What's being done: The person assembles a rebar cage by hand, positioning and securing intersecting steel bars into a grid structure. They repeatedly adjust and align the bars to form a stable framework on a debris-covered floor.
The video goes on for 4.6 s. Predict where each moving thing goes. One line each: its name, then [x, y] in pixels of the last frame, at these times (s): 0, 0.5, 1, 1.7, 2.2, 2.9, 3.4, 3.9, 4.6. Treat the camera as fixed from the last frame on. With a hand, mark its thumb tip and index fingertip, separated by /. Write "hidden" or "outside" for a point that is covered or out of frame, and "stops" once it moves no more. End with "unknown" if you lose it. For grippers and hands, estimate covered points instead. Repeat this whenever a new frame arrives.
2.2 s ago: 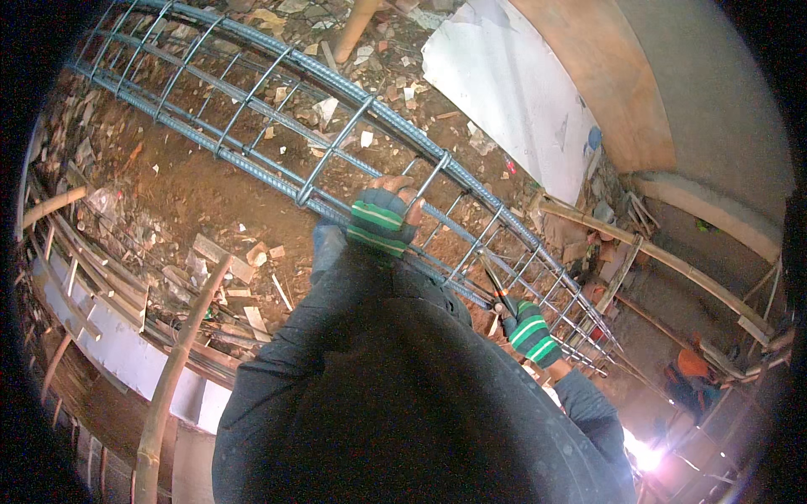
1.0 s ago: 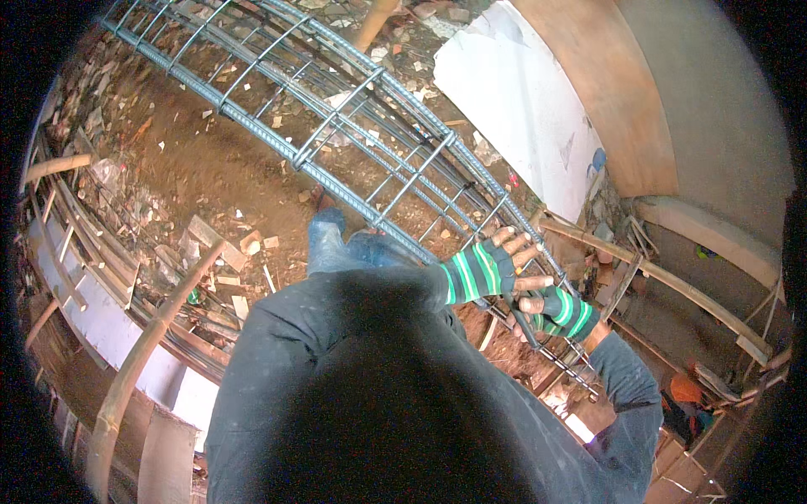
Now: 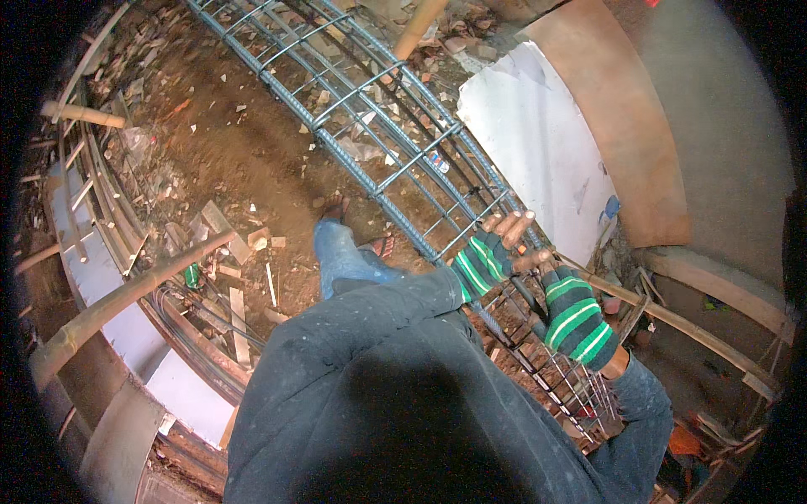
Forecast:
metal pincers with black and orange handles: [528, 293] [539, 296] [537, 312] [547, 291] [547, 288] [546, 306] [538, 293] [536, 296] [526, 295]
left hand: [529, 253]/[550, 252] [531, 279]/[556, 279] [529, 299]/[569, 283] [541, 272]/[540, 267] [533, 265]/[536, 263] [545, 280]/[540, 277] [525, 274]/[536, 267] [532, 284]/[531, 268] [513, 285]/[558, 244]

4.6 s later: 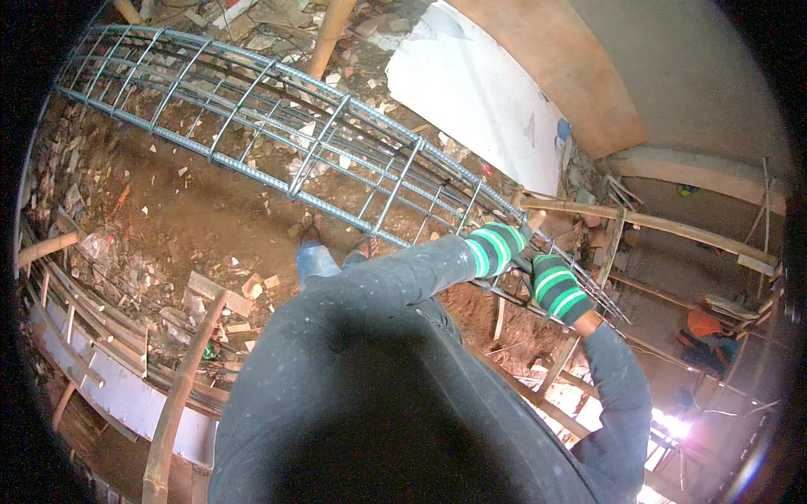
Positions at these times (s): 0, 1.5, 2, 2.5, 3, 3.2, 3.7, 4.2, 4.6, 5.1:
metal pincers with black and orange handles: [523, 263] [509, 284] [503, 289] [488, 278] [493, 271] [486, 269] [499, 263] [491, 266] [473, 286] [454, 258]
left hand: [510, 258]/[537, 212] [501, 279]/[537, 253] [496, 276]/[529, 259] [467, 281]/[487, 276] [460, 277]/[474, 272] [450, 237]/[461, 229] [443, 280]/[458, 275] [435, 277]/[450, 271] [440, 274]/[460, 268] [446, 189]/[450, 182]
right hand: [523, 272]/[534, 271] [496, 286]/[501, 295] [498, 297]/[502, 291] [486, 295]/[483, 287] [500, 293]/[494, 280] [495, 294]/[487, 274] [499, 293]/[504, 281] [493, 290]/[504, 288] [474, 305]/[464, 303] [444, 282]/[438, 291]

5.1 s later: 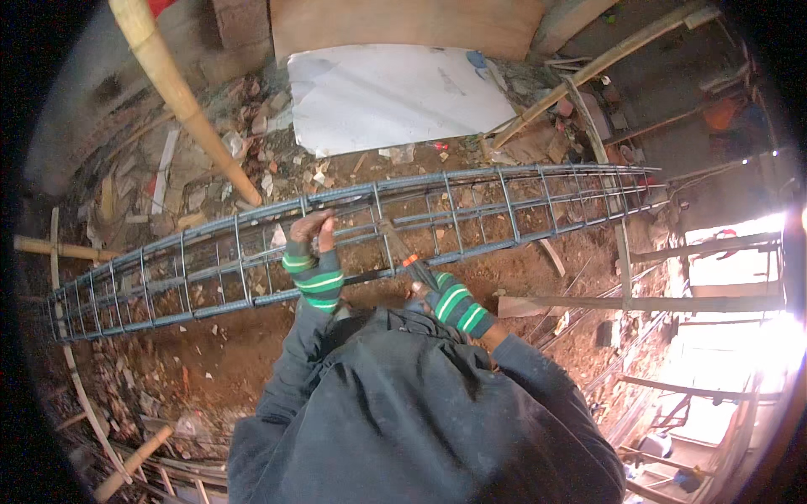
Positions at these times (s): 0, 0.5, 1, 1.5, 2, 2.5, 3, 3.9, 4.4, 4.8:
metal pincers with black and orange handles: [406, 258] [544, 207] [523, 191] [535, 194] stops
piece of thin tie wire: hidden hidden hidden hidden [480, 299] [480, 306] [482, 324] [532, 279] [484, 264] [483, 246]
left hand: [326, 224]/[323, 218] [364, 259]/[362, 254] [406, 309]/[406, 300] [478, 311]/[475, 299] [486, 306]/[479, 301] [479, 321]/[473, 313] [478, 336]/[475, 332] [536, 291]/[531, 298] [491, 269]/[479, 256] [488, 252]/[478, 242]
right hand: [416, 283]/[422, 292] [535, 226]/[542, 232] [516, 214]/[533, 200] [506, 241]/[501, 233] [490, 293]/[480, 292] [494, 295]/[485, 299] [501, 311]/[493, 316] [534, 277]/[527, 267] [528, 212]/[537, 189] [527, 209]/[536, 185]

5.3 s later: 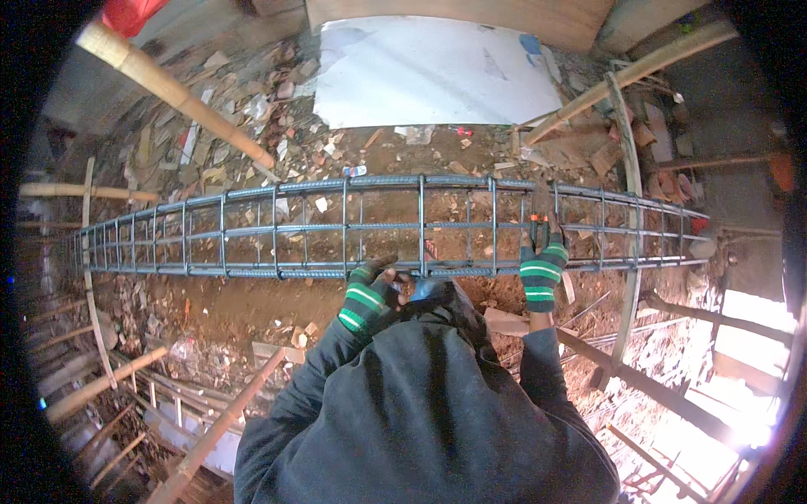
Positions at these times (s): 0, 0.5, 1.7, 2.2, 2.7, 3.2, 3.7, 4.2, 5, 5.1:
piece of thin tie wire: [398, 270] [408, 254] hidden hidden [423, 236] [419, 234] [424, 233] [420, 231] hidden hidden
left hand: [393, 268]/[398, 260] [403, 247]/[404, 245] [412, 253]/[407, 249] [413, 252]/[406, 250] [425, 253]/[418, 247] [417, 249]/[412, 237] [418, 239]/[416, 232] [418, 237]/[418, 230] [407, 219]/[412, 212] [411, 216]/[415, 211]
right hand: [527, 237]/[550, 218] [491, 209]/[498, 189] [432, 195]/[427, 193] [425, 193]/[429, 179] [432, 212]/[438, 208] [434, 215]/[436, 209] [450, 232]/[436, 228] [418, 220]/[416, 208] [383, 202]/[394, 193] [385, 200]/[396, 192]

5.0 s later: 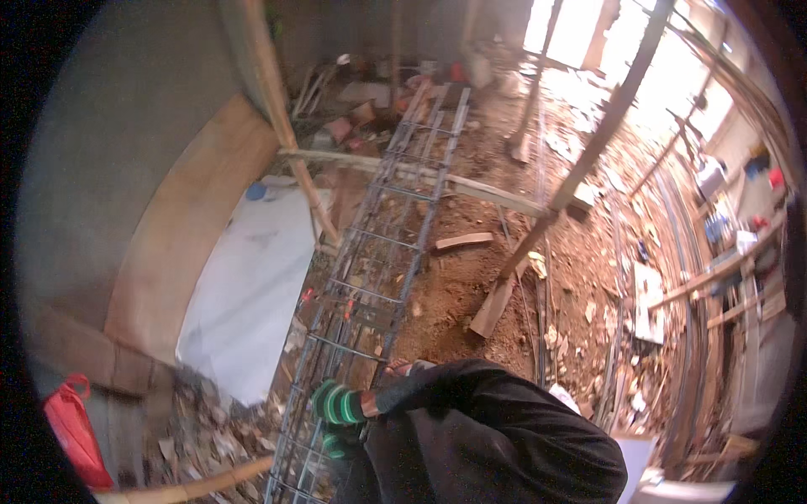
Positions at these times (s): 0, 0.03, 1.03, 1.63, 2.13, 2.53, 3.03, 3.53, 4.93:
piece of thin tie wire: hidden hidden hidden [348, 399] [349, 397] [344, 393] [336, 393] stops
left hand: [333, 395]/[332, 387] [332, 391]/[332, 383] [330, 404]/[337, 406] [325, 407]/[331, 402] [329, 403]/[337, 399] [333, 403]/[341, 396] [340, 411]/[334, 401] [328, 393]/[324, 390] [324, 400]/[319, 395]
right hand: [316, 405]/[313, 394] [315, 403]/[312, 392] [339, 400]/[337, 390] [347, 393]/[346, 377] [345, 390]/[349, 378] [340, 392]/[341, 382] [336, 394]/[337, 383] [347, 397]/[338, 389] [358, 403]/[345, 387]

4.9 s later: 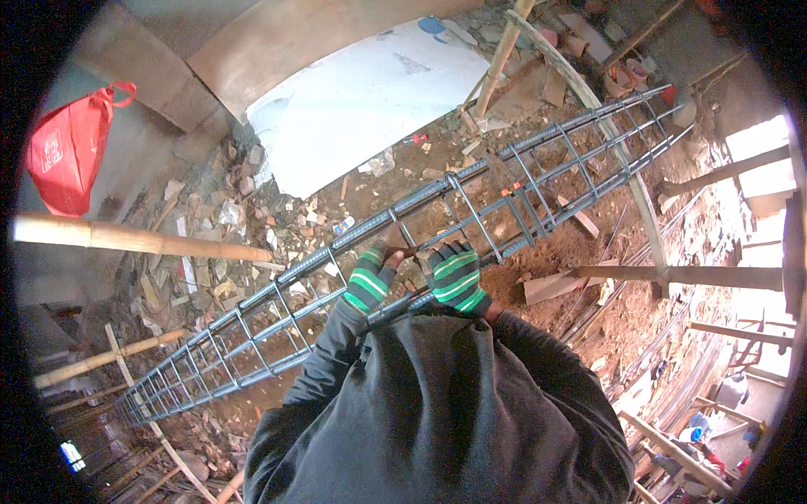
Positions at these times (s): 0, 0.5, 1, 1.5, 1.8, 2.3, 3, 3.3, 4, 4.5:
metal pincers with black and orange handles: [513, 192] [513, 192] [513, 192] [513, 192] [515, 190] [489, 227] [477, 249] [472, 247] [476, 241] [476, 238]
left hand: [400, 253]/[395, 243] [407, 261]/[399, 237] [391, 253]/[383, 227] [411, 263]/[404, 240] [410, 263]/[403, 238] [415, 258]/[407, 240] [420, 262]/[408, 239] [423, 263]/[409, 239] [419, 259]/[412, 231] [425, 263]/[413, 231]
right hand: [424, 279]/[423, 255] [426, 254]/[429, 230] [428, 258]/[418, 235] [426, 265]/[429, 233] [515, 212]/[526, 202] [518, 233]/[504, 221] [498, 256]/[497, 246] [492, 258]/[493, 250] [513, 266]/[508, 246] [516, 231]/[497, 214]

